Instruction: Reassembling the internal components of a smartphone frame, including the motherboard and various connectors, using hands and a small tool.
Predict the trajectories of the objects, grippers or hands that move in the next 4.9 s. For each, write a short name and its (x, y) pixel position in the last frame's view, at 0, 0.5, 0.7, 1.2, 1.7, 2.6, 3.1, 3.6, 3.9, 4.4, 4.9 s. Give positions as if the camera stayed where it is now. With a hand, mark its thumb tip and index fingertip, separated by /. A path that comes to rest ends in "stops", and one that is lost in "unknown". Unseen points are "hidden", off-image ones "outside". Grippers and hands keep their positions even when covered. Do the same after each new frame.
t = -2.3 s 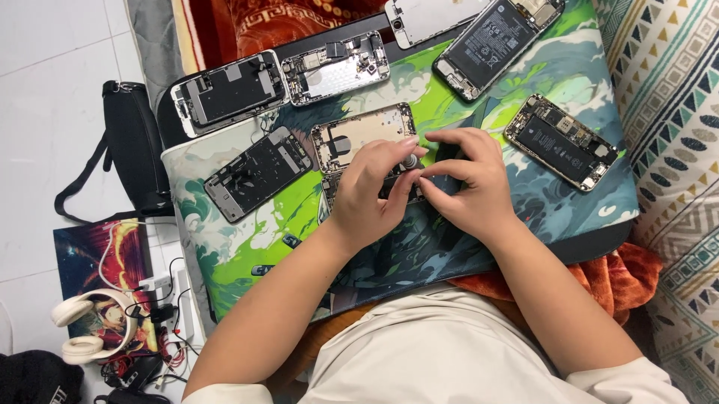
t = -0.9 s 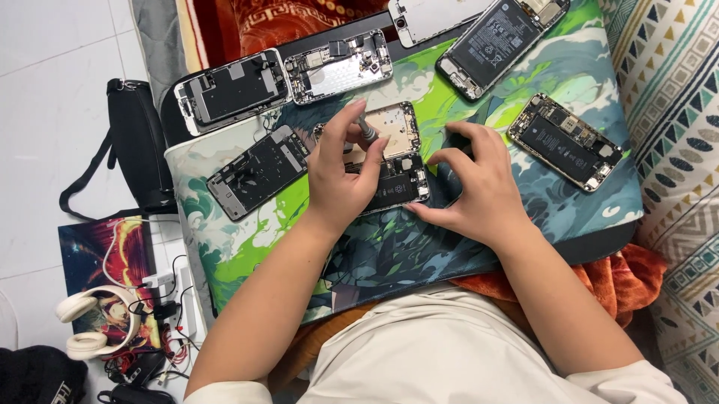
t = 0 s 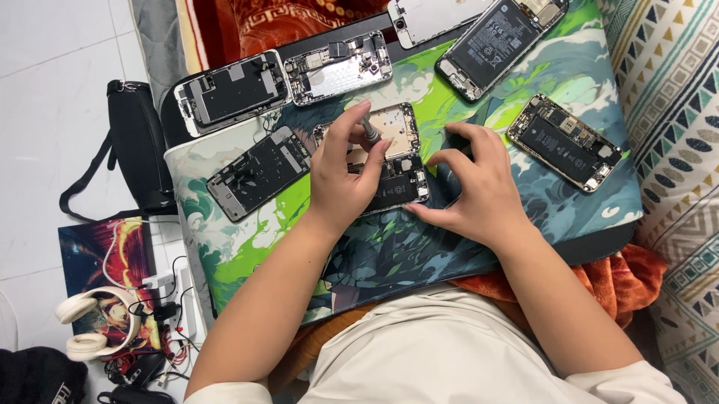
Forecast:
small silver precision screwdriver: (370, 132) (372, 134) (379, 143) (381, 152) (383, 153) (383, 152) (385, 154) (384, 151) (380, 151) (383, 154) hidden
left hand: (385, 140)/(365, 102) (387, 142)/(370, 103) (392, 147)/(383, 113) (390, 157)/(387, 131) (400, 158)/(393, 130) (386, 155)/(389, 134) (391, 155)/(395, 133) (391, 153)/(391, 131) (392, 155)/(387, 130) (394, 157)/(394, 128) (393, 160)/(401, 139)

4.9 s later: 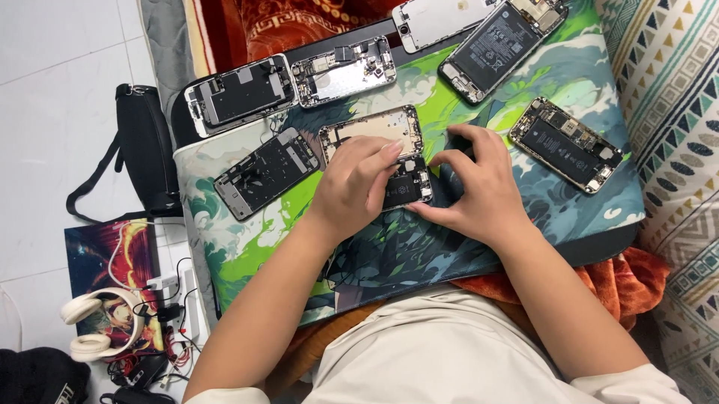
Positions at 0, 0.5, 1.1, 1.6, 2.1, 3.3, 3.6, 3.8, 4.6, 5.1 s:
small silver precision screwdriver: hidden hidden hidden hidden (391, 163) (390, 158) (381, 152) (356, 130) (384, 156) (388, 156)
left hand: (396, 162)/(404, 141) (405, 155)/(402, 135) (395, 160)/(399, 138) (410, 157)/(397, 133) (401, 160)/(401, 142) (408, 160)/(396, 135) (391, 156)/(383, 131) (364, 138)/(346, 104) (398, 171)/(359, 129) (402, 171)/(367, 130)
right hand: (412, 203)/(432, 165) (414, 204)/(433, 165) (414, 202)/(434, 166) (412, 203)/(433, 165) (412, 204)/(433, 166) (412, 203)/(433, 165) (412, 205)/(431, 167) (412, 205)/(431, 167) (411, 181)/(415, 177) (416, 177)/(418, 178)

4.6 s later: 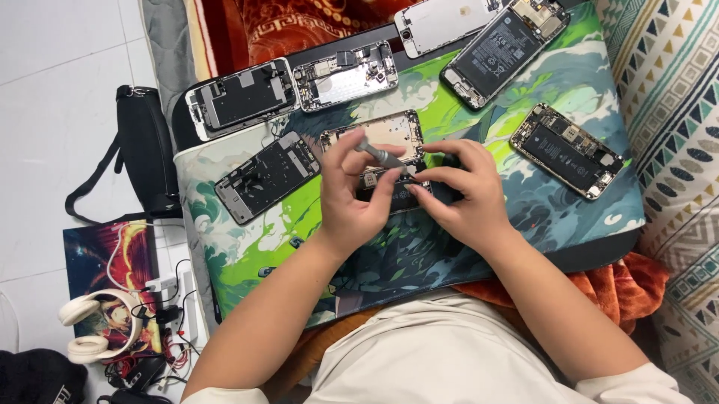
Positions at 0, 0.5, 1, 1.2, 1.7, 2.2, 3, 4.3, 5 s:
small silver precision screwdriver: (384, 158) (389, 158) (390, 158) (387, 156) (349, 157) (355, 155) (364, 166) stops
left hand: (399, 173)/(360, 131) (402, 173)/(368, 132) (403, 173)/(373, 130) (401, 171)/(371, 132) (361, 167)/(337, 135) (364, 166)/(349, 133) (374, 167)/(374, 143) (382, 163)/(368, 143) (382, 161)/(371, 137)
right hand: (412, 183)/(415, 179) (416, 179)/(419, 180) (418, 178)/(418, 177) (414, 183)/(418, 171) (408, 208)/(420, 155) (405, 206)/(415, 153) (404, 208)/(425, 160) stops

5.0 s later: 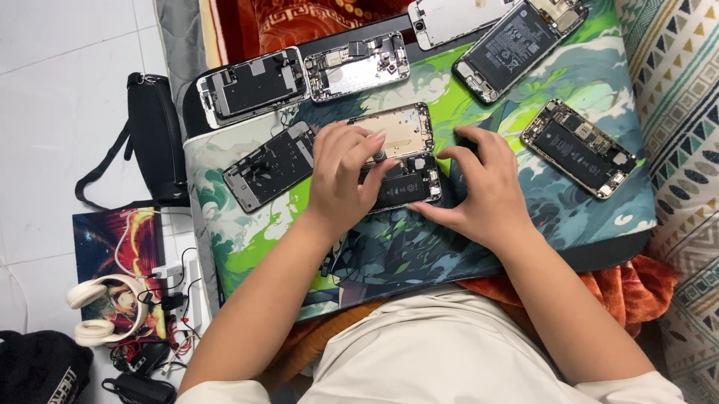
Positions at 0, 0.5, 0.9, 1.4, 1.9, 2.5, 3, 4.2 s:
left hand: (394, 155)/(384, 130) (386, 162)/(384, 145) (385, 164)/(388, 148) (402, 152)/(383, 128) (393, 158)/(383, 137) (397, 156)/(376, 134) (390, 149)/(380, 117) (404, 169)/(376, 123)
right hand: (415, 202)/(440, 156) (416, 203)/(440, 157) (416, 202)/(441, 155) (416, 202)/(441, 155) (415, 201)/(440, 155) (415, 203)/(439, 157) (415, 204)/(440, 157) (431, 173)/(431, 171)

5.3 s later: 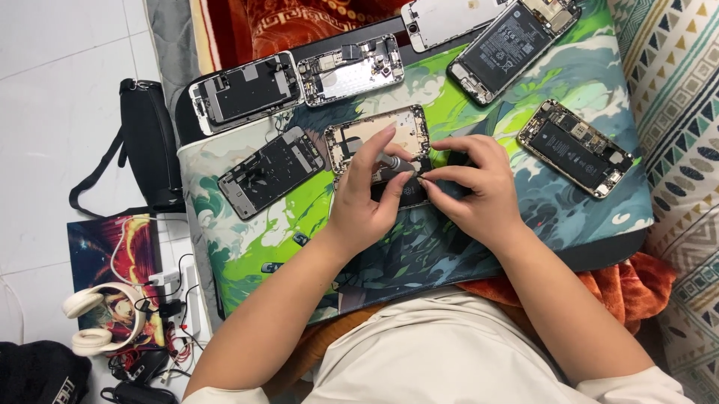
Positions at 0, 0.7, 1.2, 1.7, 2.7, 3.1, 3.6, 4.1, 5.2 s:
small silver precision screwdriver: (395, 163) (400, 166) (409, 165) (415, 168) (422, 173) (422, 173) (423, 170) (425, 173) (419, 171)
left hand: (406, 171)/(389, 126) (409, 176)/(392, 139) (417, 177)/(413, 141) (422, 176)/(427, 139) (425, 177)/(438, 147) (428, 176)/(440, 147) (435, 180)/(441, 142) (434, 171)/(444, 139) (421, 178)/(432, 141)
right hand: (425, 176)/(424, 174) (419, 197)/(431, 168) (420, 205)/(439, 172) (420, 206)/(438, 172) (420, 202)/(440, 172) (422, 203)/(442, 172) (419, 200)/(441, 173) (419, 203)/(442, 173) (426, 196)/(440, 175)

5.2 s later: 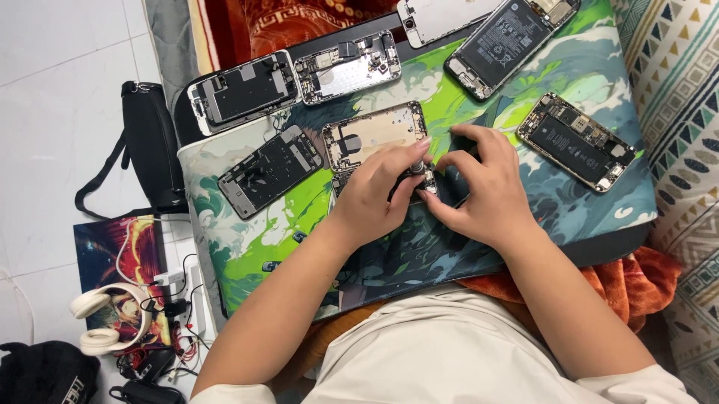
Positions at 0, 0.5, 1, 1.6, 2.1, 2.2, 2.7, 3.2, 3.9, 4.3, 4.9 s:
small silver precision screwdriver: (417, 167) (419, 171) (417, 171) (419, 172) (420, 173) (420, 173) hidden hidden (418, 168) (372, 130) (389, 148)
left hand: (419, 174)/(429, 137) (421, 174)/(433, 144) (419, 174)/(431, 142) (421, 172)/(443, 153) (433, 177)/(436, 155) (435, 174)/(434, 151) (427, 179)/(442, 160) (427, 174)/(448, 158) (427, 175)/(430, 142) (380, 139)/(366, 98) (406, 164)/(370, 113)
right hand: (425, 192)/(439, 171) (425, 191)/(439, 170) (426, 192)/(438, 171) (425, 189)/(440, 167) (425, 187)/(441, 169) (423, 188)/(441, 168) (426, 188)/(444, 168) (418, 196)/(442, 162) (417, 202)/(438, 168) (414, 204)/(435, 171) (419, 175)/(421, 175)

